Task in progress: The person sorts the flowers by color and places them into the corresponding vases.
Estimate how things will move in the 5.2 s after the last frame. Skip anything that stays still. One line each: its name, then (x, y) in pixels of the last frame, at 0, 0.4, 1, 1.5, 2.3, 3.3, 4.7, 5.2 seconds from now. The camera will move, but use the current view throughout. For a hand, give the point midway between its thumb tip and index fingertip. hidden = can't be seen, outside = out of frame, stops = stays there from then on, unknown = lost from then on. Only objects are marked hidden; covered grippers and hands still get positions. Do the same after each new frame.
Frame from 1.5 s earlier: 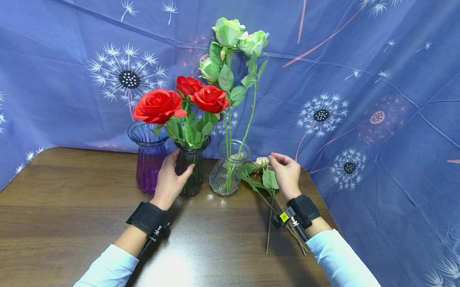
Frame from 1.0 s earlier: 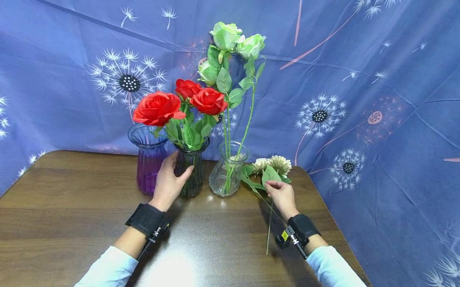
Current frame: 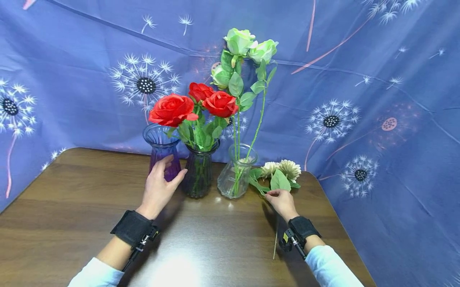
cream artificial sunflower: (269, 194) (269, 194) (268, 194) (267, 193) (276, 179) (285, 117) (171, 47) (157, 52)
left hand: (182, 165) (164, 160) (161, 152) stops
right hand: (272, 196) (271, 198) (272, 199) (270, 198) (284, 188) (285, 141) (168, 65) (158, 87)

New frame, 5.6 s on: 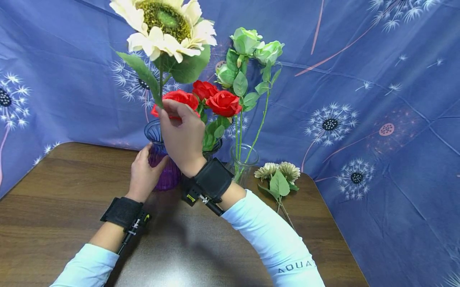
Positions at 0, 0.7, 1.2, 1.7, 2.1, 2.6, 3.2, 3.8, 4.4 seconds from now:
cream artificial sunflower: (162, 68) (156, 91) (152, 105) (137, 119) (134, 118) (129, 109) stops
right hand: (163, 105) (164, 122) (160, 129) (157, 135) (158, 134) (167, 138) (206, 138) (259, 140) (289, 176)

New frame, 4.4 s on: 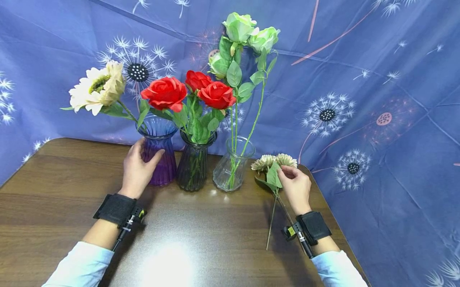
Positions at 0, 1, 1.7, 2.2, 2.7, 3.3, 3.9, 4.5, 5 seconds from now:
cream artificial sunflower: (277, 183) (277, 183) (281, 181) (293, 181) (315, 161) (320, 128) (289, 83) (237, 49) (203, 43)
right hand: (286, 169) (283, 199) (280, 197) (290, 194) (303, 177) (302, 153) (270, 126) (221, 96) (192, 81)

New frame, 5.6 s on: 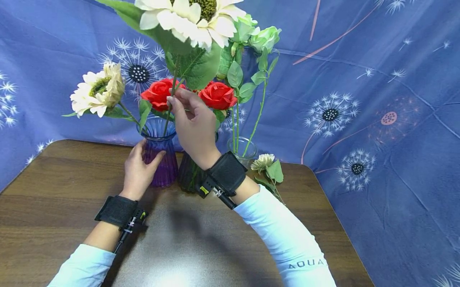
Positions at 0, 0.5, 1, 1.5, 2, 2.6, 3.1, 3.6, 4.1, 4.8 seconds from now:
cream artificial sunflower: (182, 57) (172, 73) (156, 89) (145, 94) (140, 110) (133, 117) stops
right hand: (174, 95) (170, 112) (166, 123) (162, 129) (160, 133) (155, 135) (156, 132) (186, 134) (246, 131) (286, 165)

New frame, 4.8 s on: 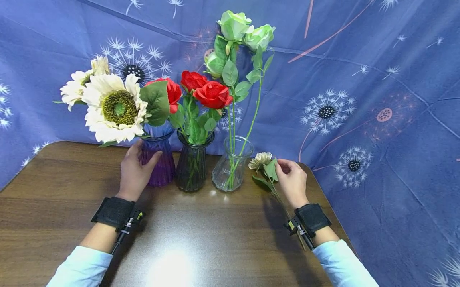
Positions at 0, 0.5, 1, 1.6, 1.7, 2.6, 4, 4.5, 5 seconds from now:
cream artificial sunflower: (272, 184) (272, 184) (272, 184) (270, 183) (272, 182) (301, 137) (217, 51) (191, 53) (184, 75)
right hand: (282, 163) (287, 188) (283, 198) (283, 200) (285, 199) (297, 157) (207, 89) (183, 88) (177, 106)

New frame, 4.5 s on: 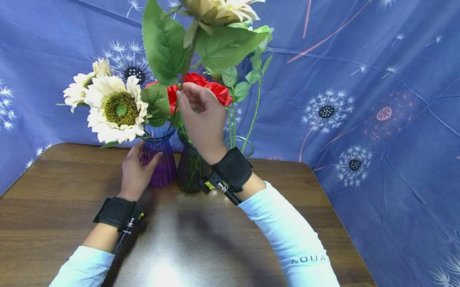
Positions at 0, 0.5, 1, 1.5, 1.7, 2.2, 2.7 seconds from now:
cream artificial sunflower: (190, 54) (184, 76) (175, 96) (178, 114) (176, 112) (176, 115) (173, 114)
right hand: (183, 89) (177, 107) (170, 123) (170, 138) (166, 133) (169, 135) (168, 130)

